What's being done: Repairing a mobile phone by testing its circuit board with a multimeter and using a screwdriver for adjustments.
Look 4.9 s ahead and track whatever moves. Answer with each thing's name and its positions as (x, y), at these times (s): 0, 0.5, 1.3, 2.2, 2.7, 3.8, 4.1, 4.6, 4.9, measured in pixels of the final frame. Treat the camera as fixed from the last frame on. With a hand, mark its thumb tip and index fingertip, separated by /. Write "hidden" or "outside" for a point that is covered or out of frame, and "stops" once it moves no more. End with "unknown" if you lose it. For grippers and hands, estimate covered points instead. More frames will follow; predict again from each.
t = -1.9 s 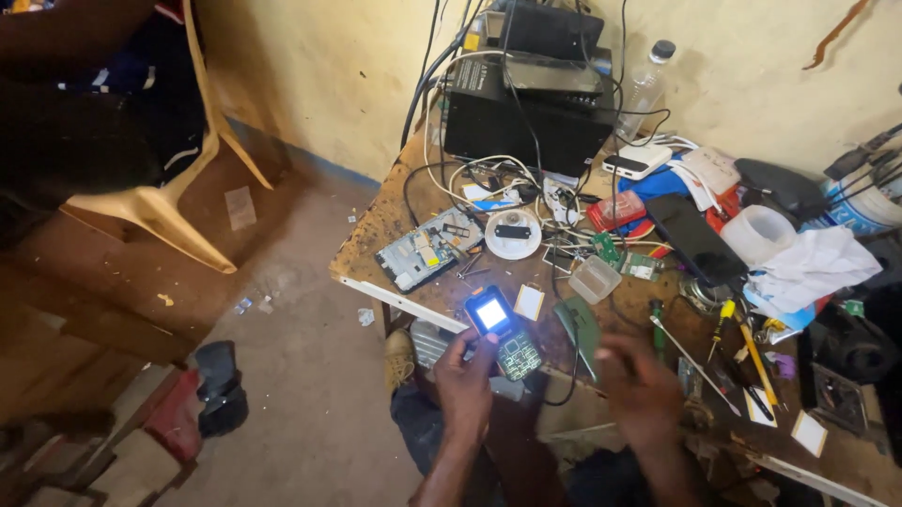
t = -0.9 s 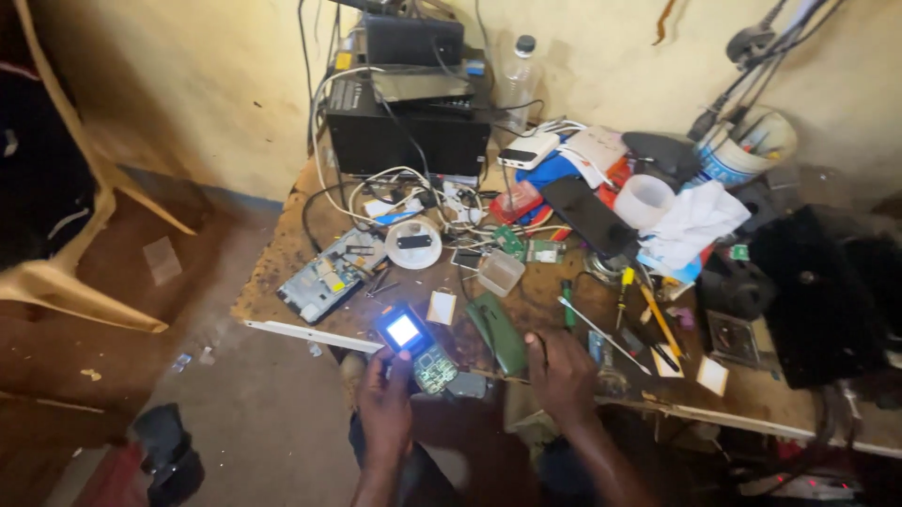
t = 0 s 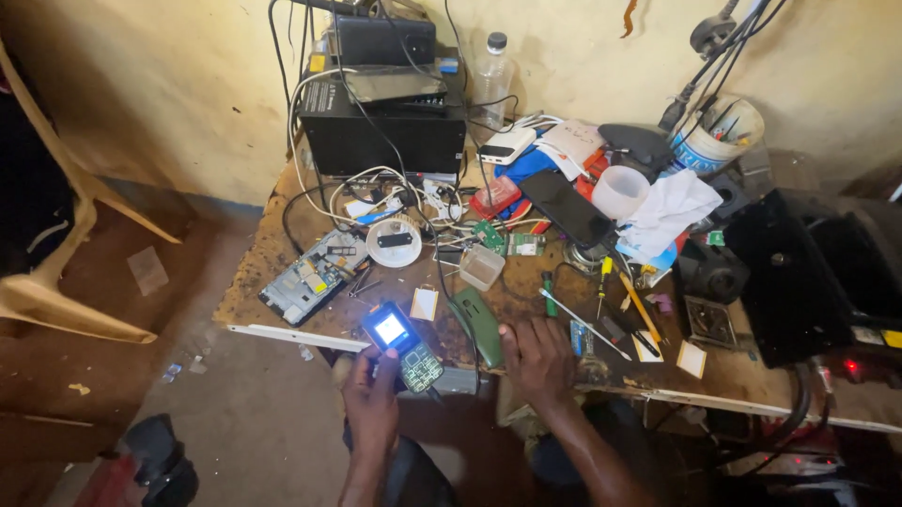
feature phone with lit screen and exposed keypad board: (403, 348) (401, 345) (389, 343) (405, 344) (414, 347) stops
thin black charging cable: (476, 369) (476, 369) (469, 337) (558, 276) (566, 281) stops
left hand: (391, 351)/(394, 345) (388, 353)/(389, 353) (377, 349)/(383, 346) (391, 351)/(396, 346) (401, 352)/(405, 344) (409, 354)/(410, 344) stops
right hand: (505, 329)/(512, 329) (469, 378)/(473, 370) (420, 380)/(430, 373) (544, 312)/(546, 308) (525, 337)/(527, 331) (520, 334)/(522, 333) (521, 333)/(523, 336) (521, 332)/(525, 342) (521, 332)/(523, 334)

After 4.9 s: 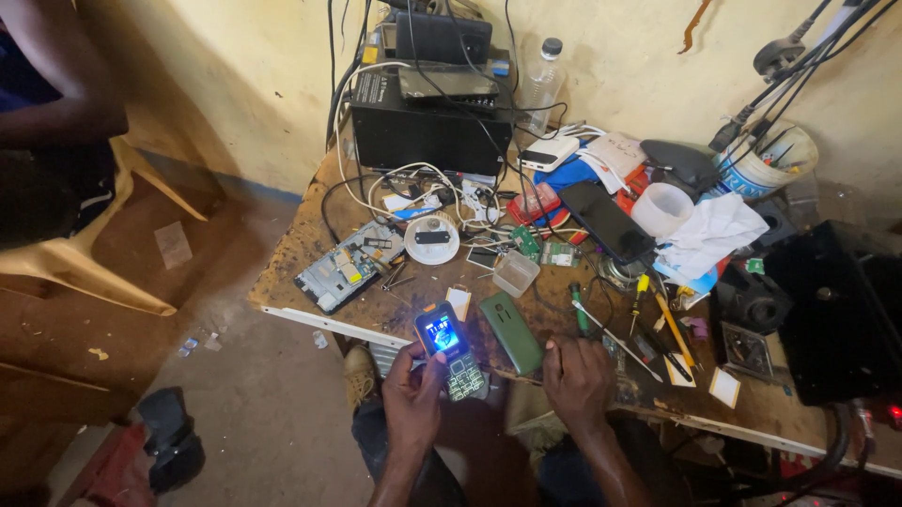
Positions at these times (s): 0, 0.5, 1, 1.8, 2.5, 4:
feature phone with lit screen and exposed keypad board: (451, 351) (450, 351) (451, 351) (451, 351) (451, 351) (471, 364)
left hand: (440, 355)/(442, 347) (441, 354)/(440, 343) (441, 355)/(439, 342) (441, 354)/(439, 344) (440, 354)/(439, 343) (460, 367)/(457, 363)

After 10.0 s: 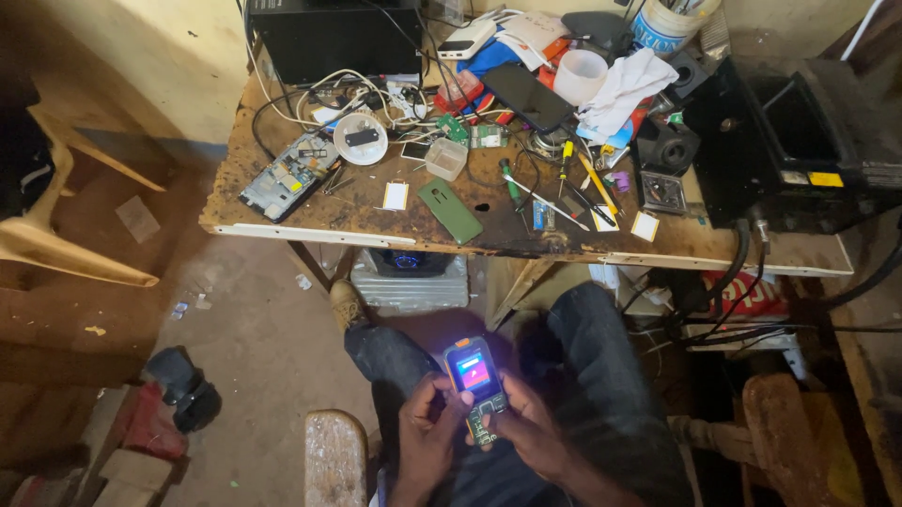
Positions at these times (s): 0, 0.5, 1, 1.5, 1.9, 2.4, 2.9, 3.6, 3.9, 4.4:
left hand: (468, 393)/(466, 399) (470, 395)/(468, 399) (461, 392)/(460, 389) (461, 391)/(462, 393) (462, 391)/(464, 390) (473, 396)/(471, 400) (475, 398)/(470, 402) (472, 396)/(470, 401) (472, 395)/(473, 397) (463, 386)/(466, 381)
right hand: (480, 416)/(469, 380) (476, 428)/(465, 381) (489, 417)/(460, 384) (488, 418)/(464, 384) (479, 429)/(468, 380) (477, 414)/(469, 387) (475, 415)/(469, 388) (473, 413)/(468, 385) (474, 413)/(468, 388) (487, 389)/(472, 386)

